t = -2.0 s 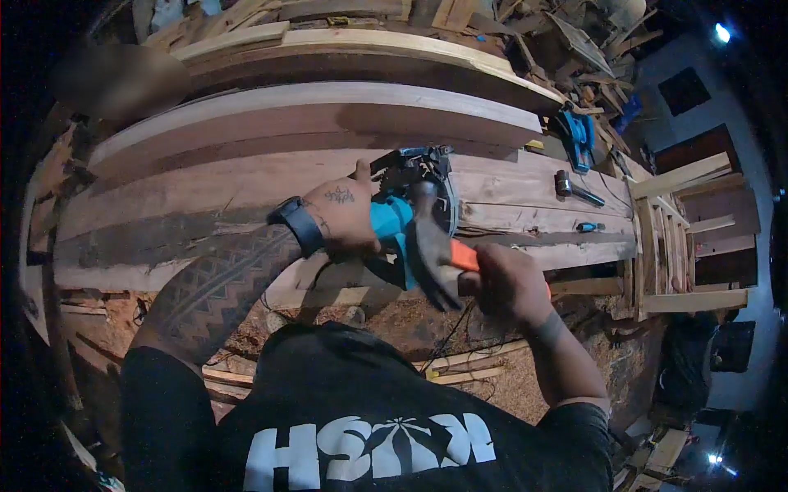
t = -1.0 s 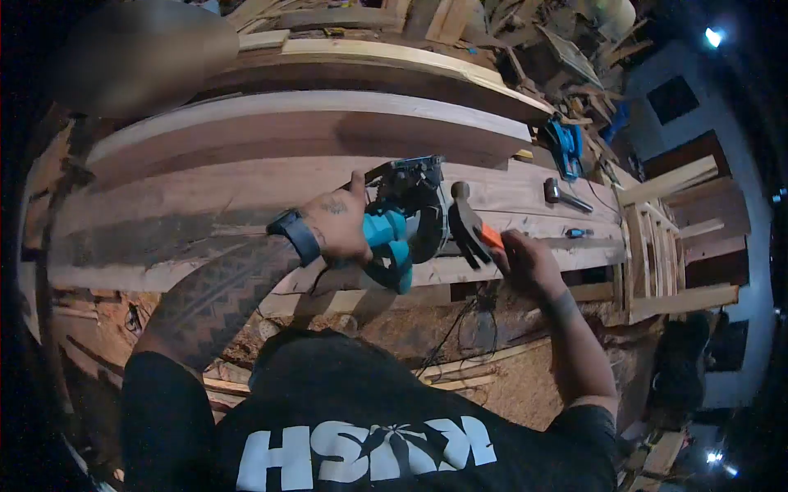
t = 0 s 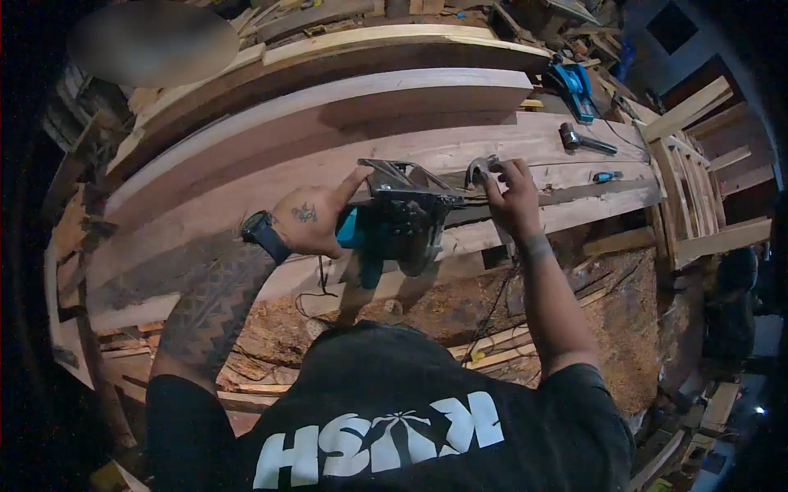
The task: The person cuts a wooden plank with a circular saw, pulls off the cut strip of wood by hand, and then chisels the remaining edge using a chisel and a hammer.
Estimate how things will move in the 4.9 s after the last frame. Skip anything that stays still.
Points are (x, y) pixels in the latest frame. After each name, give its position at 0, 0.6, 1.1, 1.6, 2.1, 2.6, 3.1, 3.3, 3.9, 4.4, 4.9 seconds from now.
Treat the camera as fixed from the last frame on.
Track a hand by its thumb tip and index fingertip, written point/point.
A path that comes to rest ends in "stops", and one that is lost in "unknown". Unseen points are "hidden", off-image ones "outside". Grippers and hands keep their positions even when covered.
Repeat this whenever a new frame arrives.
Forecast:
teal circular saw: (394, 221) (395, 235) (406, 226) (392, 214) (374, 226) (376, 225) (383, 224) stops
claw hammer with orange and blue handle: (495, 197) (505, 211) stops
left hand: (339, 249)/(364, 169) (338, 243)/(373, 168) (340, 239)/(382, 161) (338, 230)/(367, 150) (329, 250)/(338, 173) (330, 246)/(341, 172) (330, 245)/(344, 170) (330, 244)/(341, 166) (328, 246)/(337, 168) (333, 248)/(333, 180) (336, 247)/(341, 182)
right hand: (484, 184)/(492, 171) (433, 207)/(444, 204) (447, 200)/(448, 186) (388, 260)/(444, 200) (378, 280)/(388, 248) (378, 275)/(380, 255) (381, 277)/(382, 257) (381, 277)/(383, 257) (382, 275)/(381, 258) (380, 275)/(381, 254) (401, 283)/(403, 256)

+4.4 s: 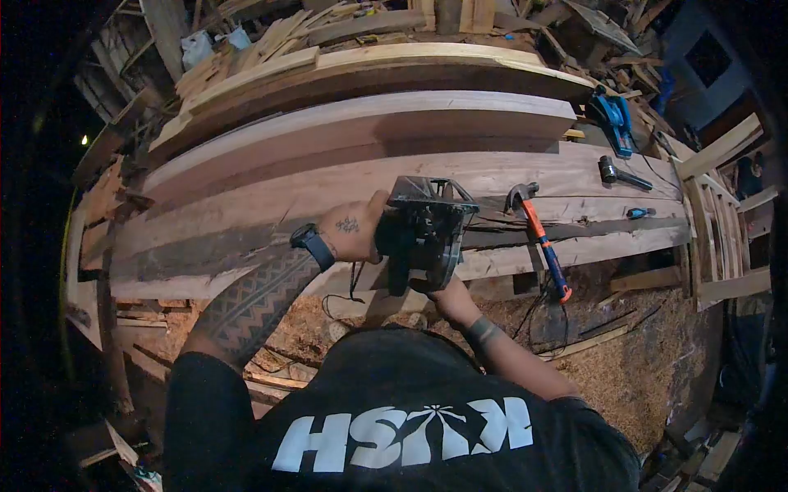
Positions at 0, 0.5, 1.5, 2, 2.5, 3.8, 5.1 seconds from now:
teal circular saw: (425, 234) (426, 234) (424, 224) (427, 227) (434, 246) (451, 239) (433, 205)
claw hammer with orange and blue handle: (540, 237) (540, 237) (540, 237) (540, 237) (540, 237) hidden (568, 213)
left hand: (376, 255)/(383, 191) (380, 254)/(391, 193) (384, 257)/(394, 193) (383, 256)/(390, 193) (403, 256)/(402, 196) (425, 262)/(412, 220) (438, 255)/(405, 231)
right hand: (416, 286)/(420, 266) (436, 297)/(440, 271) (440, 254)/(474, 190) (440, 254)/(477, 191) (479, 239)/(465, 213) (471, 195)/(483, 197) (566, 243)/(572, 231)

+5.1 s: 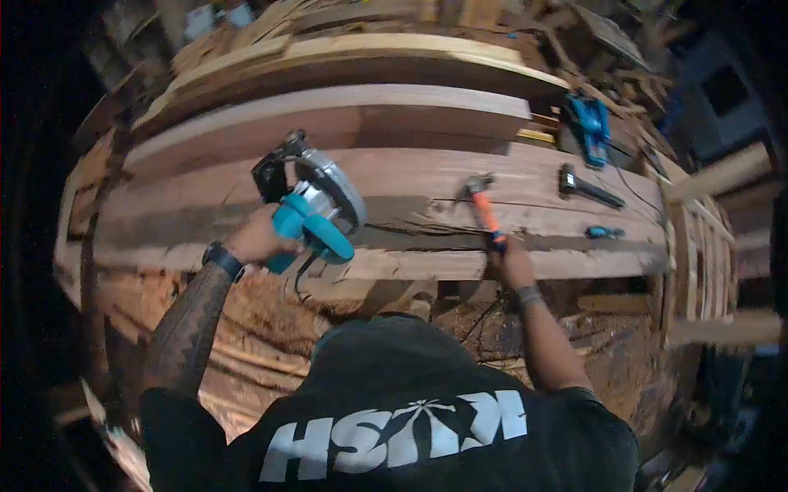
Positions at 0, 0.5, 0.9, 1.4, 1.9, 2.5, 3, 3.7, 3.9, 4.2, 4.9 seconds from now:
teal circular saw: (310, 203) (297, 216) (262, 218) (282, 199) (417, 237) (426, 241) (423, 240) (399, 241) (388, 243) (375, 245) (338, 247)
claw hammer with orange and blue handle: (489, 221) (517, 261) stops
left hand: (302, 251)/(287, 225) (296, 262)/(281, 235) (251, 256)/(251, 231) (351, 331)/(348, 314) (309, 338)/(313, 336) (327, 328)/(335, 336) (327, 339)/(327, 324) (307, 332)/(315, 327) (304, 333)/(316, 328) (311, 336)/(315, 333) (301, 332)/(312, 337)
right hand: (493, 253)/(504, 241) (365, 271)/(356, 237) (279, 272)/(274, 247) (294, 214)/(301, 189) (437, 250)/(432, 226) (447, 257)/(438, 238) (453, 256)/(442, 235) (420, 253)/(418, 242) (406, 257)/(406, 245) (395, 261)/(392, 242) (352, 259)/(350, 241)

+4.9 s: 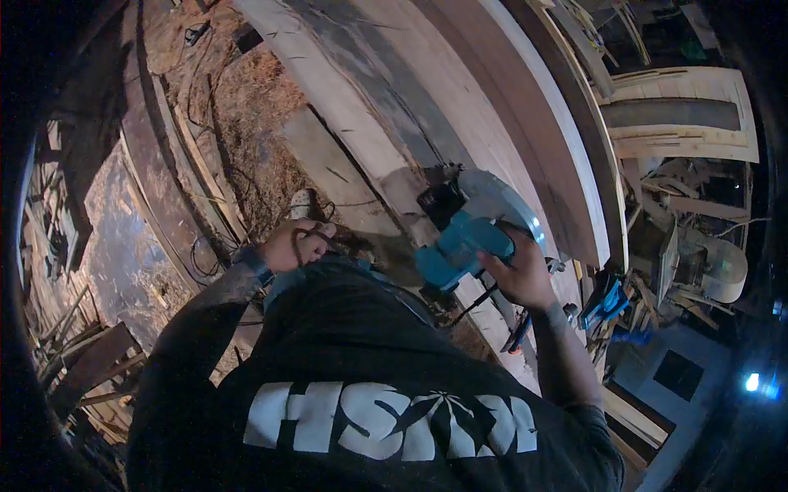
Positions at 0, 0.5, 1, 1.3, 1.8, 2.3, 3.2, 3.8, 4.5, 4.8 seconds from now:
teal circular saw: (478, 229) (465, 209) (446, 185) (427, 161) (393, 111) (361, 76) (353, 57) (363, 69) (393, 85) (457, 127)
left hand: (326, 227)/(326, 240) (393, 245)/(372, 248) (391, 238)/(390, 234) (380, 219)/(379, 211) (351, 160)/(355, 164) (324, 114)/(328, 129) (319, 95)/(318, 126) (336, 120)/(331, 136) (347, 153)/(340, 158) (313, 188)/(314, 183)
right hand: (484, 256)/(489, 236) (468, 230)/(473, 219) (447, 204)/(453, 191) (429, 178)/(434, 167) (385, 114)/(395, 104) (355, 74)/(367, 64) (358, 54)/(370, 51) (367, 71)/(376, 63) (412, 101)/(432, 85) (482, 150)/(494, 124)

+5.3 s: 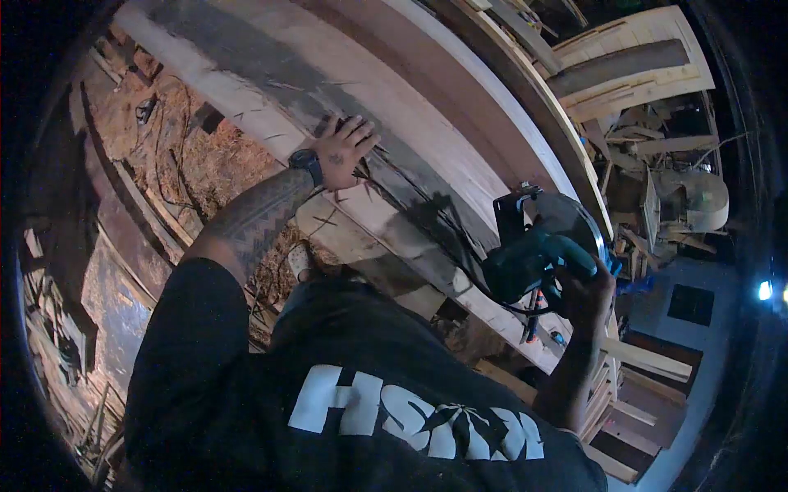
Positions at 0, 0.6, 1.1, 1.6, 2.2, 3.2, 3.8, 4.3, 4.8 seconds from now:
teal circular saw: (542, 246) (520, 247) (458, 241) (444, 240) (432, 231) (388, 192) (344, 157) (318, 138) (302, 129)
left hand: (357, 177)/(375, 135) (319, 283)/(329, 269) (425, 285)/(423, 282) (424, 284)/(421, 278) (417, 274)/(414, 269) (357, 228)/(368, 234) (322, 196)/(334, 208) (298, 175)/(311, 189) (285, 168)/(297, 186)
right hand: (558, 269)/(566, 255) (536, 265)/(538, 246) (474, 254)/(477, 233) (461, 254)/(463, 235) (450, 242)/(450, 224) (393, 192)/(397, 173) (346, 156)/(347, 127) (318, 134)/(324, 116) (299, 125)/(306, 109)

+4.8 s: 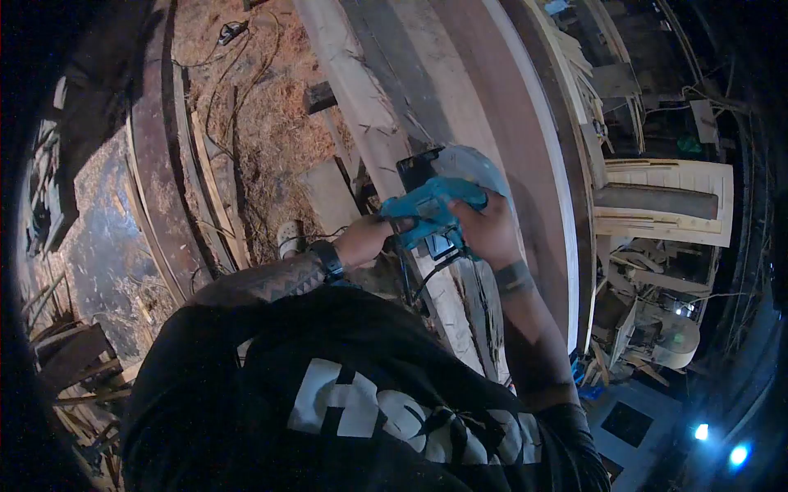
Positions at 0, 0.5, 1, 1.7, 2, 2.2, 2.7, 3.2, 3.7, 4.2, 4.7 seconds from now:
teal circular saw: (443, 199) (442, 189) (431, 168) (425, 149) (424, 148) (424, 148) (431, 161) (420, 141) (434, 159) (447, 187) (436, 179)
left hand: (408, 221)/(401, 235) (407, 215)/(398, 225) (393, 191)/(388, 207) (386, 174)/(386, 192) (387, 174)/(388, 187) (389, 175)/(387, 190) (401, 189)/(394, 197) (388, 165)/(386, 176) (404, 187)/(403, 196) (418, 218)/(414, 225) (401, 205)/(402, 206)
right hand: (454, 204)/(460, 187) (452, 196)/(462, 173) (442, 166)/(451, 145) (435, 151)/(444, 134) (434, 149)/(444, 133) (434, 146)/(449, 130) (443, 168)/(452, 158) (436, 146)/(447, 133) (450, 163)/(458, 153) (464, 198)/(467, 188) (451, 184)/(458, 170)

